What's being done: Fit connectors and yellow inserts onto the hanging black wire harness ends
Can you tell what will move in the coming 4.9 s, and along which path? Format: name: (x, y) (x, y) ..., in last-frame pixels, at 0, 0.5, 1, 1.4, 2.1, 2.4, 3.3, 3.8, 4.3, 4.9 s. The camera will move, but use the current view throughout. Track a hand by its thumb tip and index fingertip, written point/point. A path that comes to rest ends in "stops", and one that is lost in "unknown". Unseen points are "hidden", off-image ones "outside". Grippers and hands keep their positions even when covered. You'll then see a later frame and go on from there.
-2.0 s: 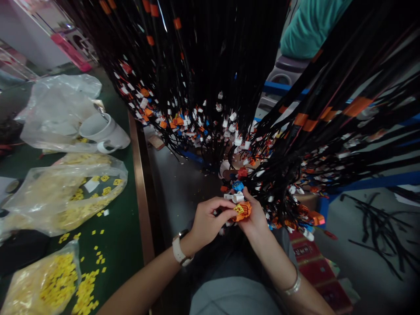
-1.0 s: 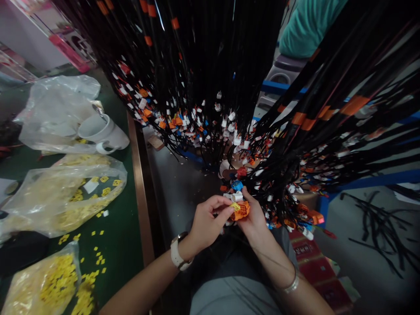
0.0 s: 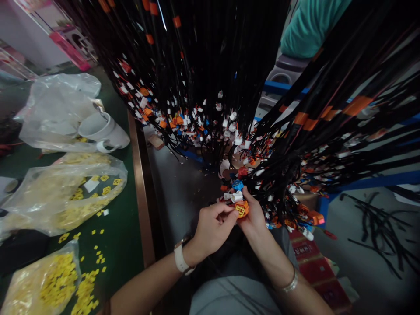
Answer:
black wire harness with orange, white and blue connectors: (240, 201) (240, 201) (240, 202) (240, 204) (240, 208) (241, 208) (243, 216) (252, 244) (267, 299) (268, 267)
small yellow plastic insert: (240, 210) (240, 211) (241, 213) (245, 216) (247, 220) (249, 221) (249, 229) hidden hidden hidden
bundle of black wire harness ends: (276, 188) (276, 188) (276, 188) (276, 188) (276, 188) (276, 188) (276, 188) (276, 188) (257, 211) (250, 212)
left hand: (237, 212)/(238, 215) (237, 212)/(235, 222) (239, 213)/(233, 222) (243, 217)/(234, 201) (243, 220)/(245, 214) (246, 223)/(247, 214) (237, 209)/(239, 201) (228, 195)/(227, 198) (225, 191)/(232, 193) (219, 194)/(244, 218)
right hand: (242, 185)/(237, 188) (242, 184)/(238, 188) (241, 186)/(237, 190) (242, 187)/(238, 193) (241, 193)/(243, 195) (240, 191)/(239, 195) (239, 195)/(238, 199) (243, 229)/(239, 224) (228, 301)/outside (258, 247)/(257, 245)

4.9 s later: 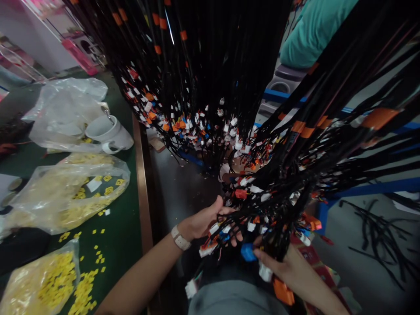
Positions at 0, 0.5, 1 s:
black wire harness with orange, white and blue connectors: (267, 270) (263, 233) hidden
bundle of black wire harness ends: (249, 212) (248, 201) (254, 197)
left hand: (219, 196)/(244, 220) (226, 197)/(236, 207) (227, 206)/(240, 211)
right hand: (257, 249)/(256, 248) (269, 232)/(284, 209) (237, 243)/(236, 220)

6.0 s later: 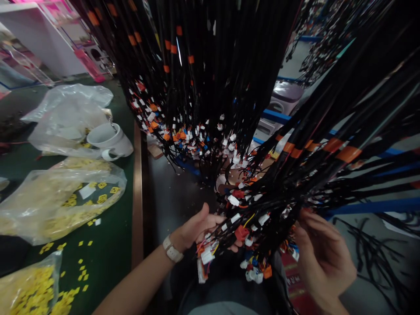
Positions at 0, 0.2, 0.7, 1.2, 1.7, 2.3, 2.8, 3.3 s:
bundle of black wire harness ends: (246, 219) (246, 219) (245, 218) (246, 215) stops
black wire harness with orange, white and blue connectors: hidden hidden (249, 229) (269, 235) (266, 232) (251, 230) (269, 243) (248, 230)
left hand: (208, 202)/(241, 232) (209, 201)/(243, 233) (209, 203)/(237, 234) (208, 200)/(238, 224) (201, 195)/(236, 212) (200, 195)/(233, 207) (202, 196)/(230, 207) (201, 196)/(232, 211)

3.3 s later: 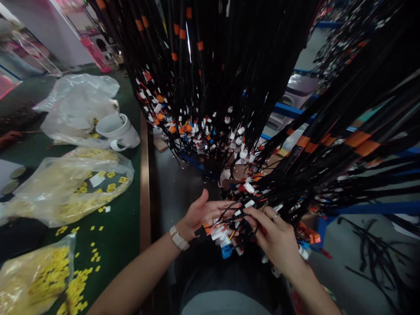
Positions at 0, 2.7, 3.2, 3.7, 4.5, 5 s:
bundle of black wire harness ends: (251, 207) (257, 215) (257, 215) (254, 215) (249, 213) (248, 215)
black wire harness with orange, white and blue connectors: (255, 224) hidden (316, 246) (306, 231) (285, 187) (270, 161)
left hand: (208, 188)/(239, 205) (219, 203)/(241, 213) (223, 212)/(241, 207) (218, 199)/(239, 207) (214, 191)/(233, 205) unknown

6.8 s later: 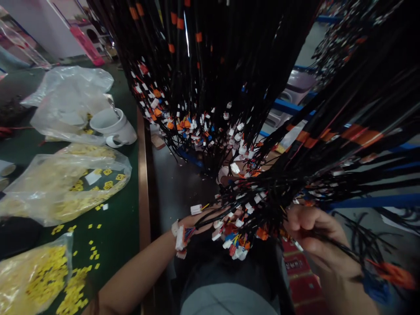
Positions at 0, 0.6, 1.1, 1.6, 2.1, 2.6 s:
black wire harness with orange, white and blue connectors: (305, 233) (312, 227) (305, 226) stops
right hand: (306, 242)/(308, 231) (328, 230)/(321, 216) (320, 216)/(309, 210) (317, 215)/(309, 213) (315, 213)/(309, 211) (314, 215)/(305, 211)

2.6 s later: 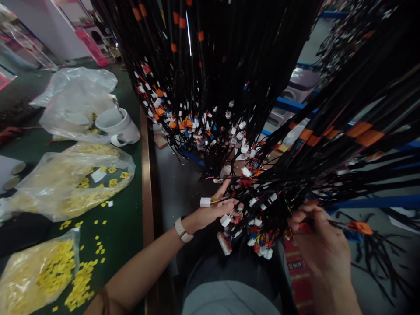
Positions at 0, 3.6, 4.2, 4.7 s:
bundle of black wire harness ends: (259, 214) (283, 189) stops
black wire harness with orange, white and blue connectors: (306, 222) (270, 245) (263, 234) (266, 228)
right hand: (316, 213)/(307, 209) (247, 237)/(241, 211) (263, 216)/(251, 209) (252, 214)/(250, 201)

